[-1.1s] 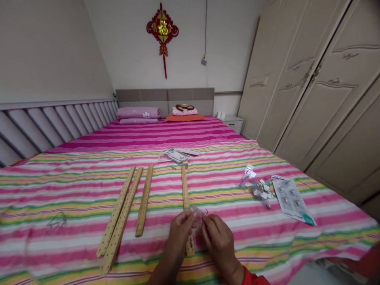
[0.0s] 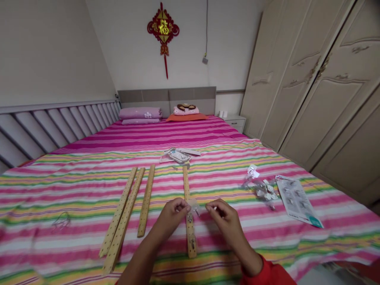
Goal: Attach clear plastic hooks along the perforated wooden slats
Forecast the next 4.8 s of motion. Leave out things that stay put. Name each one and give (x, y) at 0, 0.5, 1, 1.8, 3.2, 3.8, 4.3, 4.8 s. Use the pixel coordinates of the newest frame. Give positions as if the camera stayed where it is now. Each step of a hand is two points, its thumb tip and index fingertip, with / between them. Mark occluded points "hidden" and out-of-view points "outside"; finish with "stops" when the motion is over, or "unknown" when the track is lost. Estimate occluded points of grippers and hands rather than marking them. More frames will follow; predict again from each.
clear plastic adhesive hook: (195, 208) (194, 205) (190, 194) (188, 198) stops
left hand: (191, 206)/(189, 212) (192, 201)/(191, 203) (184, 187)/(184, 189) (183, 197)/(185, 197) (186, 200)/(187, 195) (185, 202)/(187, 196) (182, 207)/(181, 203) (183, 208)/(182, 206)
right hand: (208, 208)/(206, 210) (198, 200)/(201, 204) (192, 190)/(196, 194) (191, 195)/(195, 200) (192, 193)/(194, 200) (194, 195)/(192, 192) (241, 187)/(239, 189) (251, 187)/(248, 187)

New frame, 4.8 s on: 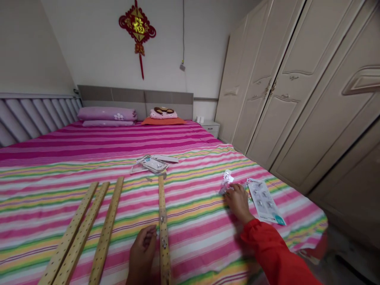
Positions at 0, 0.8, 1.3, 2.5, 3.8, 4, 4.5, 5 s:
clear plastic adhesive hook: hidden (225, 187) (203, 204) (163, 244) (166, 204) (165, 205) (162, 205) (162, 205)
left hand: (157, 232)/(156, 228) (157, 232)/(156, 228) (153, 231)/(151, 228) (161, 241)/(161, 241) (155, 204)/(156, 203) (156, 204)/(155, 204) (159, 203)/(159, 202) (159, 202)/(160, 199)
right hand: (228, 194)/(225, 195) (227, 187)/(224, 189) (204, 202)/(204, 204) (173, 249)/(169, 250) (169, 201)/(172, 206) (167, 200)/(171, 205) stops

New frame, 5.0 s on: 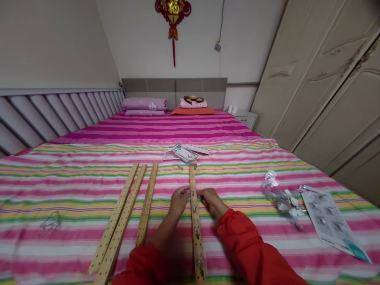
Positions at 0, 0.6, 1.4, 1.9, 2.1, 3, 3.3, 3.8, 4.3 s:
left hand: (191, 191)/(191, 188) (192, 190)/(191, 187) (189, 214)/(191, 211) (159, 204)/(162, 209) (183, 213)/(180, 198) unknown
right hand: (197, 191)/(200, 195) (198, 190)/(199, 193) (252, 199)/(251, 201) (247, 211)/(245, 213) (259, 207)/(257, 207) (247, 200)/(244, 203) (283, 194)/(278, 195) (276, 198)/(272, 196) (272, 188)/(268, 188)

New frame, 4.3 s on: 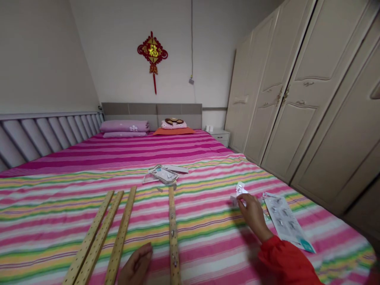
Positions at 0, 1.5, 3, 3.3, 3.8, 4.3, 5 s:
clear plastic adhesive hook: (235, 202) (217, 209) (180, 235) (176, 238) (172, 206) (175, 200) (174, 200)
right hand: (239, 199)/(236, 200) (222, 206)/(222, 208) (193, 237)/(187, 232) (186, 236)/(179, 238) (177, 203)/(179, 205) (177, 197)/(180, 195) (174, 197)/(175, 197)

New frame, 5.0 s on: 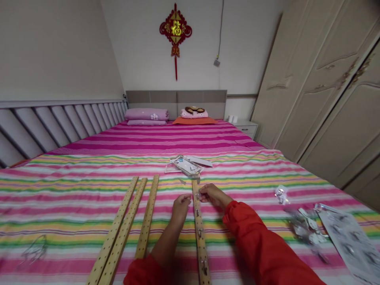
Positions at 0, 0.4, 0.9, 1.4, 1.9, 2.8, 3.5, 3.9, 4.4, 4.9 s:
clear plastic adhesive hook: (200, 233) (200, 233) (200, 233) (200, 233) (200, 233) (200, 233) (200, 233) (202, 248) (204, 271) hidden
clear plastic adhesive hook: (198, 212) (198, 212) (198, 212) (198, 212) (198, 212) (198, 212) (198, 212) (199, 219) (202, 243) (203, 242)
clear plastic adhesive hook: (198, 195) (197, 195) (196, 195) (196, 196) (196, 197) (197, 196) (197, 196) (198, 199) (200, 219) (200, 220)
perforated wooden slat with hooks: (201, 239) (201, 239) (201, 239) (201, 239) (201, 239) (201, 239) (201, 239) (206, 258) (207, 284) (205, 277)
left hand: (192, 197)/(192, 195) (192, 196)/(193, 195) (192, 196)/(193, 195) (193, 196)/(195, 192) (195, 197)/(196, 191) (194, 206)/(194, 200) (207, 238)/(187, 222) (207, 242)/(188, 213) (212, 282)/(191, 241) (208, 268)/(188, 241)

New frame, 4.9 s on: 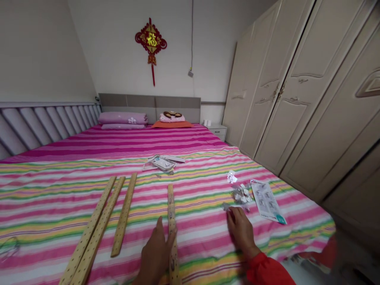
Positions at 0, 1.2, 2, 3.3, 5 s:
clear plastic adhesive hook: (227, 207) (174, 215) (170, 198) (171, 190) (171, 191)
left hand: (173, 227)/(160, 217) (170, 215)/(171, 216) (167, 196)/(166, 200) (169, 189)/(168, 191) (168, 191)/(168, 189)
right hand: (229, 211)/(227, 210) (179, 213)/(183, 217) (171, 196)/(174, 202) (174, 187)/(175, 189) (174, 188)/(176, 190)

